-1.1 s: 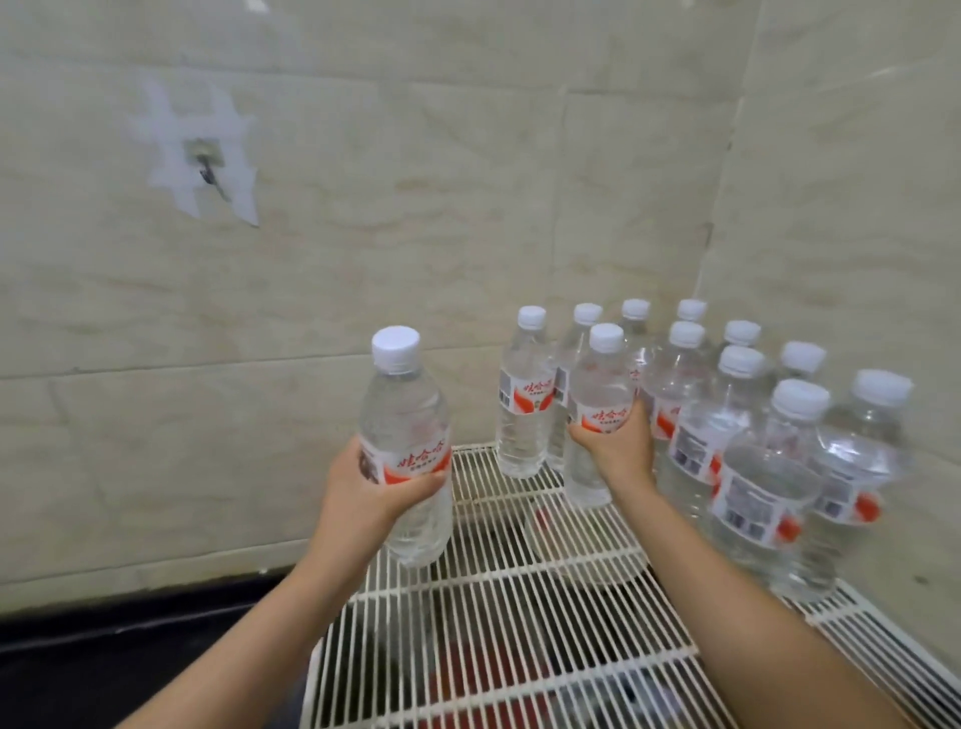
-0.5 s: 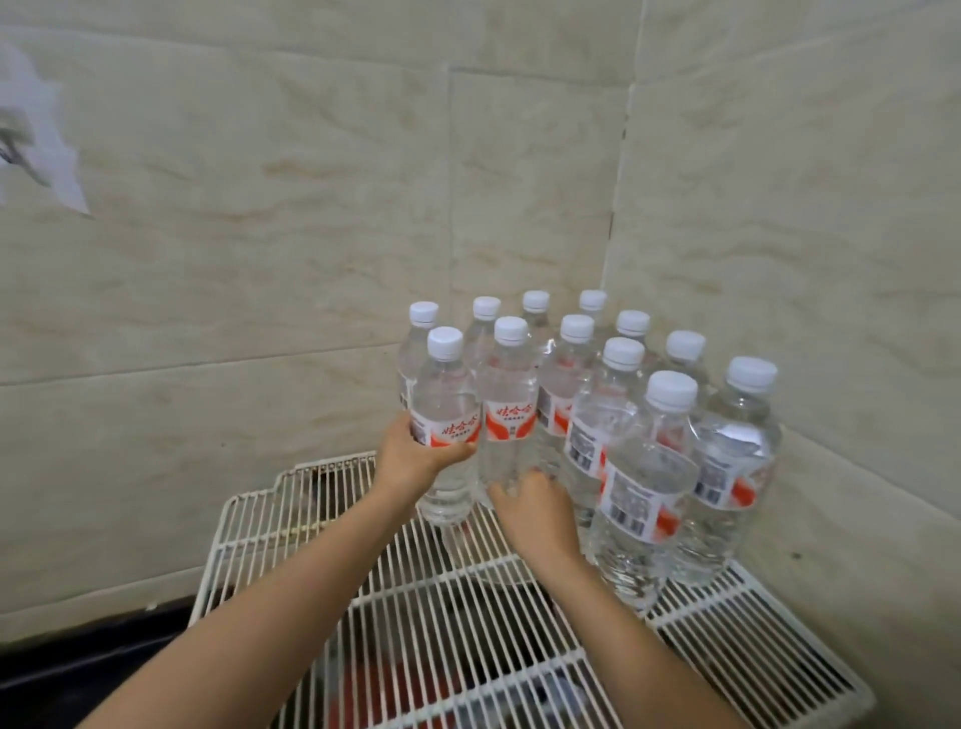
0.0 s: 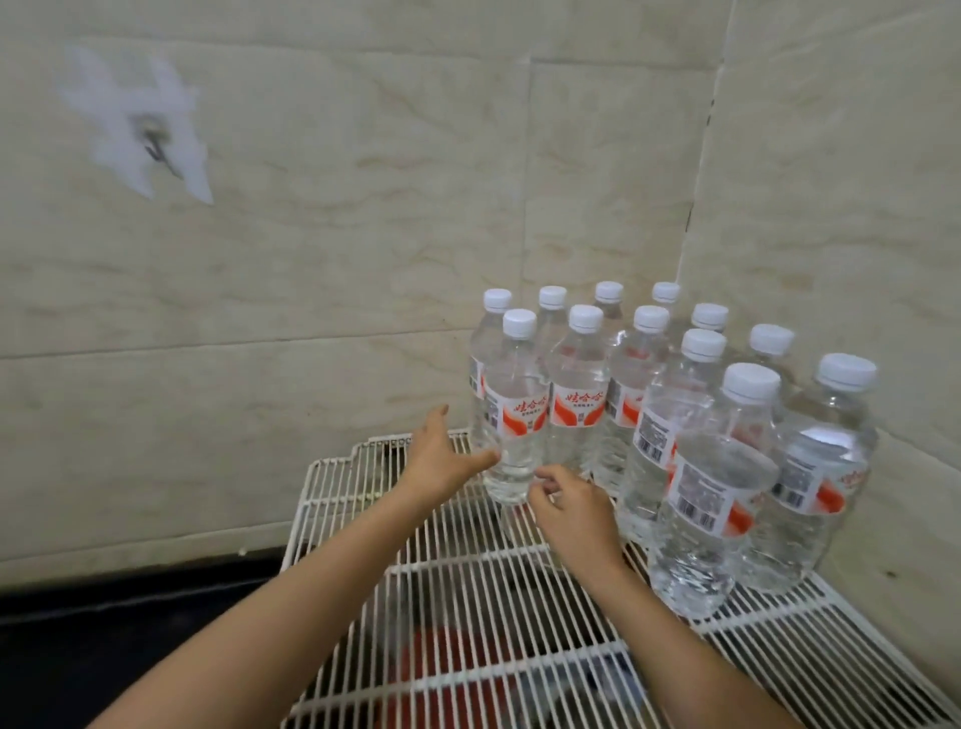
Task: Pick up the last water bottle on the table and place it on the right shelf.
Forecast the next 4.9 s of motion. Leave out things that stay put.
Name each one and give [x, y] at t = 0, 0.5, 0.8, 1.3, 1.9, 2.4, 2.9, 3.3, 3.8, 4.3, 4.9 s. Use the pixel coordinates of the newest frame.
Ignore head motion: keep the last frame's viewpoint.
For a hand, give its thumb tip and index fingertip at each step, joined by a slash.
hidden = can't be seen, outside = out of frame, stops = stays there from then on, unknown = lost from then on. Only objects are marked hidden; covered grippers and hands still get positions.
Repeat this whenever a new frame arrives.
left hand: [499, 451]/[446, 402] outside unknown
right hand: [531, 478]/[528, 465] [122, 604]/[133, 565] outside unknown

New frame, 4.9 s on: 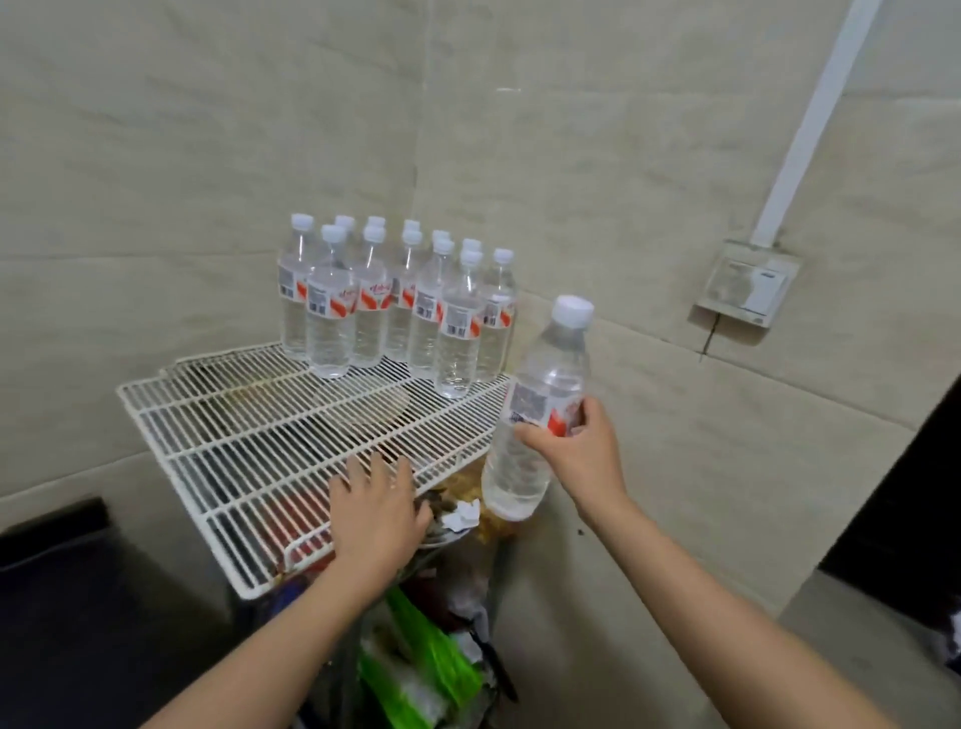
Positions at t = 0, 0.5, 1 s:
clear water bottle with white cap and red label: [538, 410] [405, 311] [401, 305]
left hand: [429, 496]/[402, 447] [426, 512]/[407, 484] [421, 493]/[392, 472]
right hand: [511, 427]/[549, 399] [381, 319]/[419, 311] [375, 347]/[413, 321]

